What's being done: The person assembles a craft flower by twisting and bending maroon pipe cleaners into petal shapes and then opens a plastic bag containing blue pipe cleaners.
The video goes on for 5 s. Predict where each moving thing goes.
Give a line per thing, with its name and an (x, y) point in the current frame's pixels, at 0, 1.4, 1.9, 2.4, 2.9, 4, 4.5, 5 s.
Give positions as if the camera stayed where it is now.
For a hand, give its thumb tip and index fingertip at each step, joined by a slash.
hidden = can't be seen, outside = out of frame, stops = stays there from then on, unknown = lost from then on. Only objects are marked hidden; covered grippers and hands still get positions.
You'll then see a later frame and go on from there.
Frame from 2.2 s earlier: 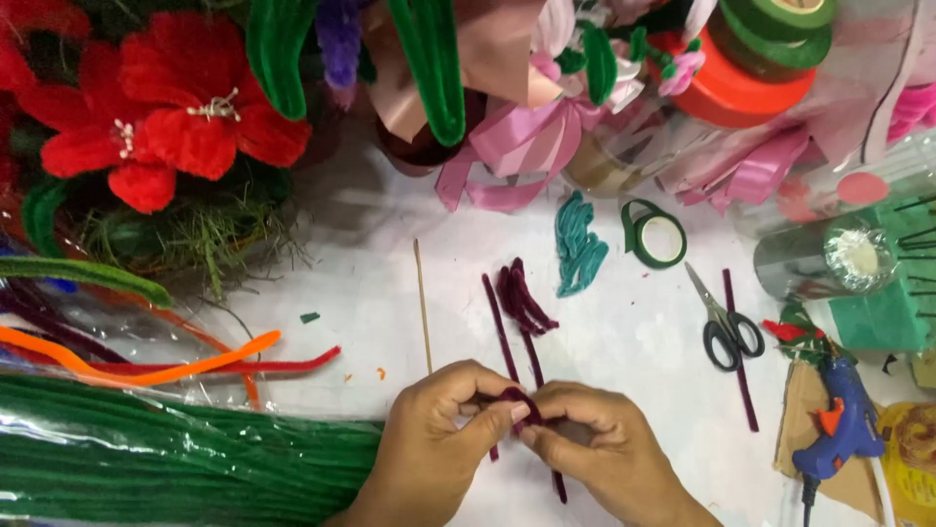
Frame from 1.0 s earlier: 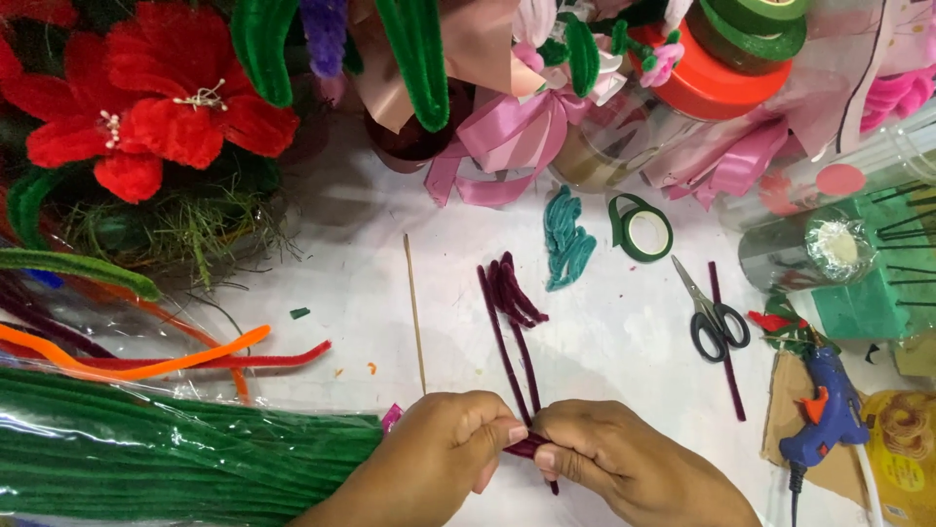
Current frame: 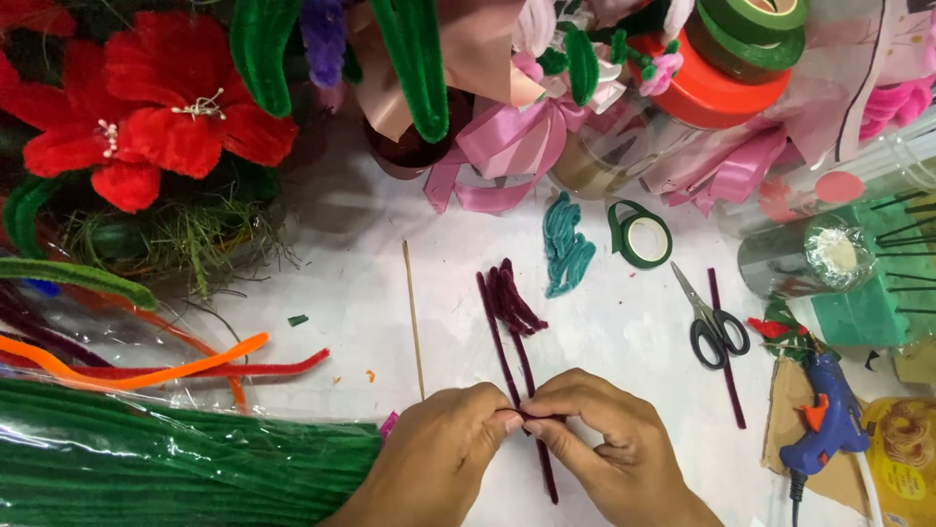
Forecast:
maroon pipe cleaner petal: (522, 419) (530, 415) (531, 417) (531, 418) (531, 432) hidden (511, 372) (532, 409)
left hand: (512, 416)/(480, 445) (513, 416)/(515, 450) (507, 409)/(491, 443) (522, 429)/(485, 453) (527, 442)/(500, 460) (529, 442)/(495, 462) (522, 412)/(491, 344) (519, 437)/(522, 437)
right hand: (533, 422)/(523, 409) (536, 406)/(526, 412) (540, 421)/(523, 421) (549, 406)/(533, 386) (536, 424)/(530, 443) (547, 431)/(540, 442) (554, 406)/(544, 421) (550, 420)/(540, 376)

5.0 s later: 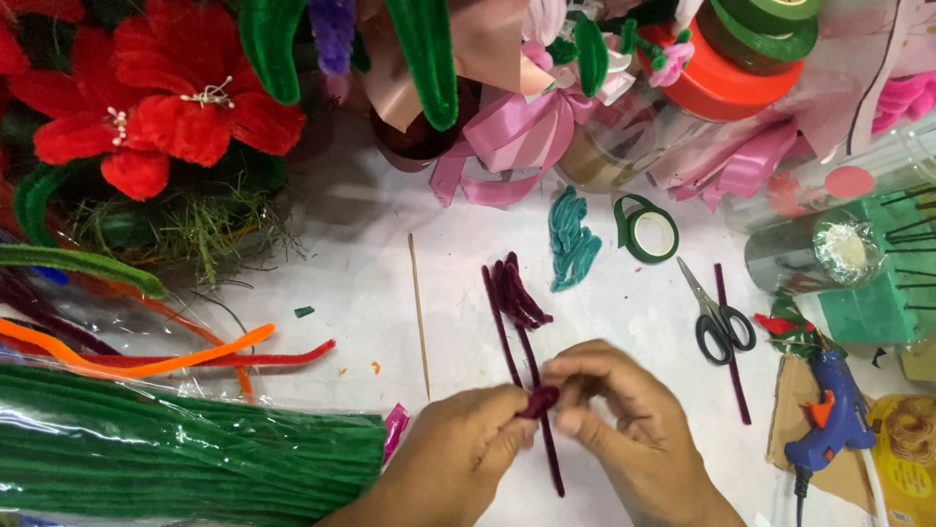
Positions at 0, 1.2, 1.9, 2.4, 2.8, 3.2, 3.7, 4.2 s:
maroon pipe cleaner petal: (540, 401) (538, 412) (539, 400) (534, 415) (533, 418) (519, 418) (531, 377) (506, 388)
left hand: (527, 429)/(529, 429) (531, 426)/(521, 429) (534, 414)/(535, 418) (529, 416)/(521, 430) (528, 419)/(520, 431) (527, 423)/(519, 437) (520, 393)/(522, 386) (511, 381)/(492, 397)
right hand: (559, 412)/(548, 369) (549, 391)/(554, 402) (555, 382)/(555, 399) (541, 429)/(537, 403) (544, 423)/(539, 408) (552, 401)/(544, 420) (551, 405)/(536, 363) (519, 422)/(504, 417)

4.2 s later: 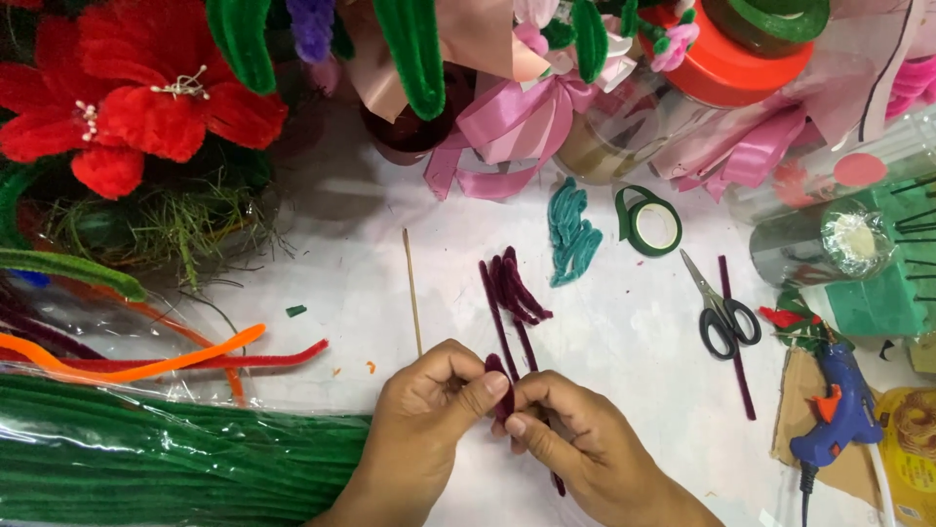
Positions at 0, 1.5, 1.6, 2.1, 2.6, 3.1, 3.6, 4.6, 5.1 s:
maroon pipe cleaner petal: (500, 388) (548, 291) stops
maroon pipe cleaner: (543, 413) (543, 413) (558, 409) (548, 427) (542, 420) (530, 392) (531, 417) (452, 352) (481, 432)
maroon pipe cleaner: (503, 338) (503, 338) (503, 338) (503, 338) (503, 338) (503, 338) (503, 338) (503, 338) (512, 399)
left hand: (506, 381)/(487, 397) (507, 410)/(522, 393) (509, 411)/(522, 393) (514, 402)/(526, 396) (530, 414)/(526, 428) (527, 412)/(525, 424) (528, 419)/(524, 427) (458, 358)/(458, 354) (477, 391)/(498, 353)
right hand: (514, 422)/(499, 417) (548, 396)/(559, 389) (548, 395)/(555, 391) (550, 415)/(547, 405) (545, 425)/(542, 413) (537, 398)/(541, 374) (547, 432)/(532, 381) (528, 366)/(530, 347) (520, 413)/(514, 387)

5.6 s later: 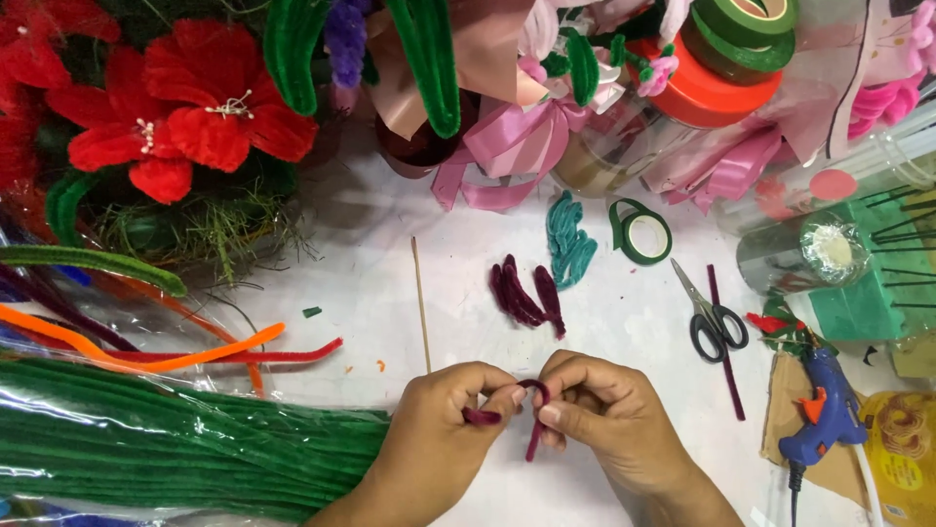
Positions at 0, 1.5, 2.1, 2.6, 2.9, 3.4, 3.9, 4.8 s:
maroon pipe cleaner: (481, 417) (482, 419) (476, 412) (478, 399) (489, 398) (506, 397) (537, 388) (508, 367)
maroon pipe cleaner: (537, 388) (536, 424) (536, 385) (552, 365) (525, 377) (540, 418) (545, 370) (552, 361)
left hand: (521, 396)/(529, 402) (540, 443)/(524, 434) (529, 410)/(513, 411) (524, 393)/(506, 365) (523, 396)/(519, 380) (520, 391)/(528, 377) (540, 406)/(531, 395) (506, 375)/(500, 383)
right hand: (540, 409)/(541, 406) (545, 435)/(537, 409) (534, 401)/(533, 393) (555, 382)/(555, 353) (522, 424)/(504, 397) (505, 435)/(510, 441) (534, 399)/(536, 405) (544, 403)/(529, 387)

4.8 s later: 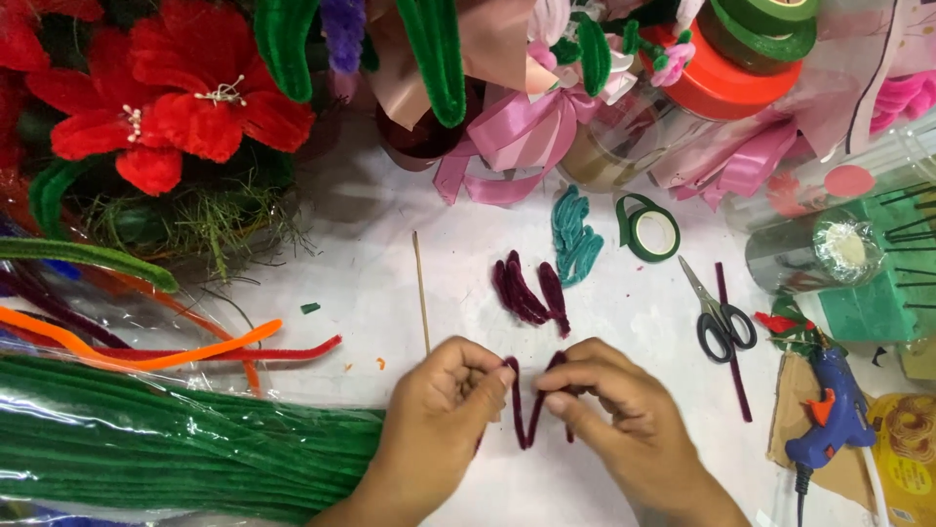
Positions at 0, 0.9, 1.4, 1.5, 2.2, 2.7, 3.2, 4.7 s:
maroon pipe cleaner: (510, 366) (490, 351) (503, 363) (489, 350) (479, 342) (473, 338) (490, 348) (514, 383)
maroon pipe cleaner: (557, 362) (576, 365) (550, 372) (562, 364) (533, 426) (527, 422) (536, 437) (551, 398)
left hand: (508, 374)/(502, 382) (488, 358)/(483, 371) (503, 369)/(495, 382) (489, 355)/(482, 366) (475, 348)/(470, 358) (471, 344)/(462, 357) (490, 357)/(482, 370) (510, 386)/(507, 394)
right hand: (548, 404)/(532, 387) (580, 393)/(578, 370) (539, 398)/(544, 413) (551, 384)/(554, 397) (545, 438)/(551, 428) (531, 424)/(543, 418) (538, 430)/(544, 429) (548, 396)/(542, 387)

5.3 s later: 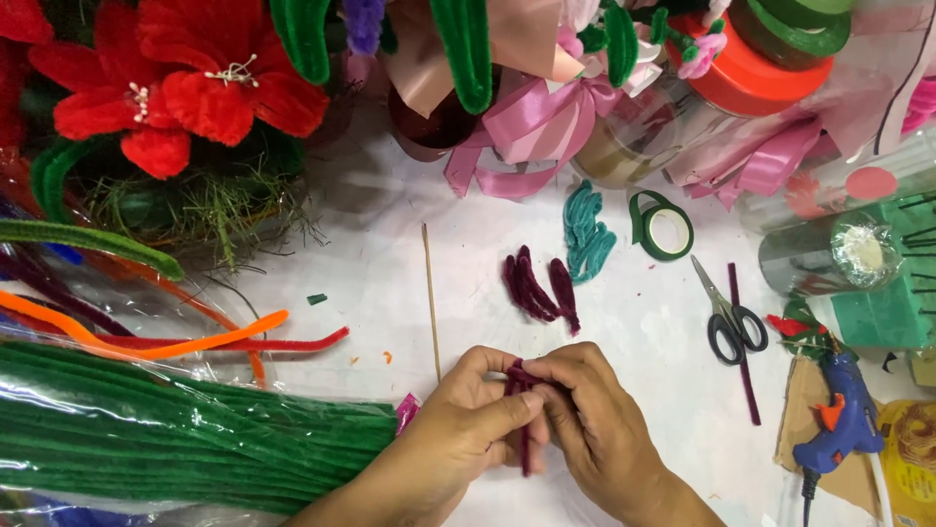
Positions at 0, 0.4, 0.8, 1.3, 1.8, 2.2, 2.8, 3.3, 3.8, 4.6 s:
maroon pipe cleaner: (519, 384) (517, 397) (529, 408) (528, 400) (532, 396) (537, 405) (537, 415) (536, 424) (553, 433) hidden
maroon pipe cleaner: (541, 381) (550, 365) (533, 331) (535, 333) (538, 331) (537, 336) (573, 353) (568, 365) (563, 377) (576, 364)
left hand: (537, 395)/(527, 382) (512, 410)/(536, 402) (524, 387)/(539, 395) (527, 380)/(526, 397) (522, 374)/(519, 394) (517, 375)/(513, 396) (522, 399)/(521, 406) (522, 410)/(507, 419) (517, 391)/(508, 398) (539, 412)/(528, 418)
right hand: (545, 390)/(528, 361) (598, 361)/(578, 344) (583, 380)/(609, 328) (529, 414)/(523, 406) (551, 416)/(561, 421) (519, 404)/(544, 363) (542, 413)/(534, 380) (547, 409)/(546, 410) (556, 391)/(543, 380) (559, 387)/(552, 405)

